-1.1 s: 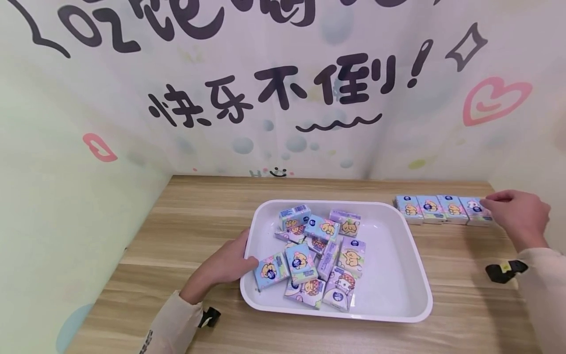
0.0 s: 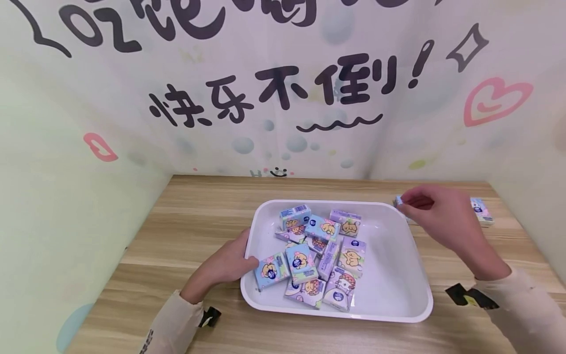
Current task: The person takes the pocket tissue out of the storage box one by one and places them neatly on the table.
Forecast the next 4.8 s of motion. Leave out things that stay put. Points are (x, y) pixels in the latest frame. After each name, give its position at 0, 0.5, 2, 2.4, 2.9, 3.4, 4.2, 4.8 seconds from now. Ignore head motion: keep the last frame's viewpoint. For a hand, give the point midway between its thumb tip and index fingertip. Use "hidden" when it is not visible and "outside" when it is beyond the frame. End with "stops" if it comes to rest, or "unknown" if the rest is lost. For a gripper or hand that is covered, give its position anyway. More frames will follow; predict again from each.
white plastic storage tray: (337, 260) (337, 260) (337, 260) (337, 260) (337, 259) (336, 257) (331, 245) (326, 238)
blue pocket tissue pack: (301, 263) (301, 263) (301, 262) (303, 262) (305, 258) (320, 242) (378, 221) (412, 215)
left hand: (258, 243) (258, 243) (259, 243) (258, 241) (258, 239) (258, 237) (256, 228) (255, 221)
right hand: (398, 207) (353, 224) (301, 257) (302, 258) (303, 252) (317, 233) (376, 210) (413, 207)

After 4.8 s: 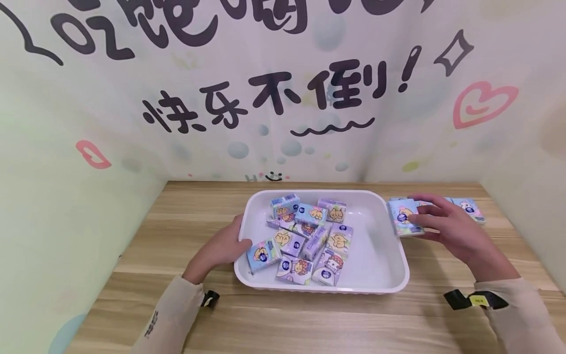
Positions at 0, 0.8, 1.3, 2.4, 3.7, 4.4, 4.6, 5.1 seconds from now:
blue pocket tissue pack: (406, 216) (421, 226) (414, 234) (413, 236) hidden (413, 238) stops
right hand: (406, 208) (424, 219) (418, 225) (418, 230) (344, 206) (314, 210) stops

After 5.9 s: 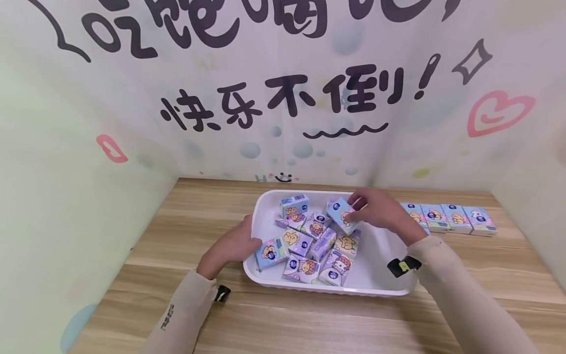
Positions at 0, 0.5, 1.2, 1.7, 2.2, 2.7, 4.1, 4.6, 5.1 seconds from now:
blue pocket tissue pack: (343, 214) (367, 212) (388, 219) (400, 225) (411, 226) (417, 228) (438, 232) (445, 234) (448, 239)
right hand: (345, 212) (370, 209) (393, 216) (404, 222) (415, 223) (423, 225) (443, 231) (453, 234) (456, 237)

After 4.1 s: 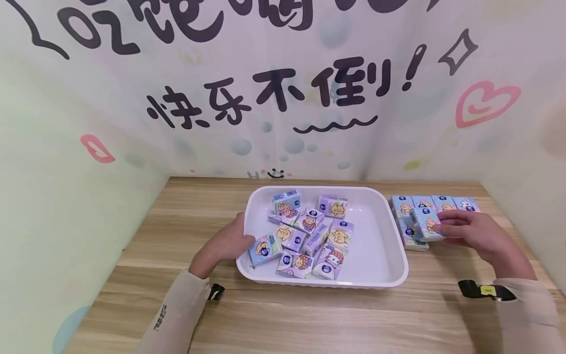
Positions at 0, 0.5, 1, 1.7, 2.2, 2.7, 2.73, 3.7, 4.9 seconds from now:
blue pocket tissue pack: (429, 223) (435, 225) (438, 229) (437, 233) stops
right hand: (434, 222) (444, 225) (446, 227) (444, 231) (443, 232) (445, 227) (445, 226) (391, 208) (306, 200)

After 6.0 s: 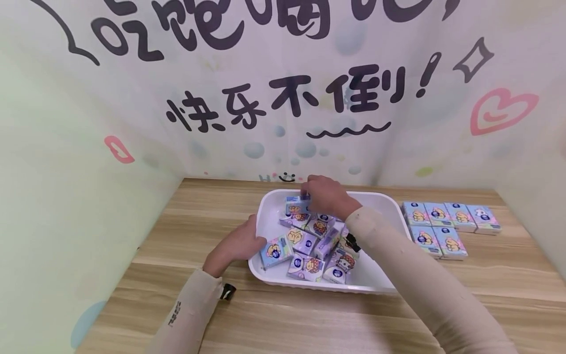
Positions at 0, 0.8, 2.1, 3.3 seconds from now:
blue pocket tissue pack: (298, 206) (324, 202) (364, 199) (413, 214)
right hand: (305, 203) (329, 201) (364, 195) (418, 208)

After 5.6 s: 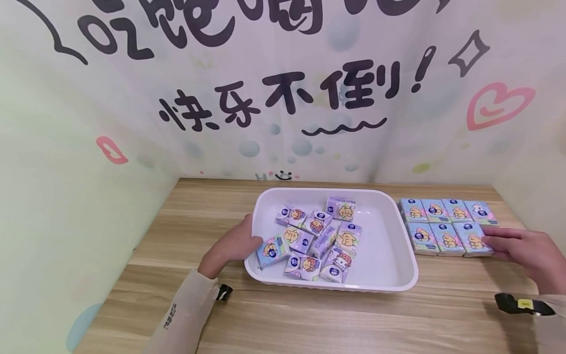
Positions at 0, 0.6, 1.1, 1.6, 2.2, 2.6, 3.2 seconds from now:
right hand: (480, 235) (484, 234) (484, 235) (484, 235) (486, 232) (482, 219) (416, 206)

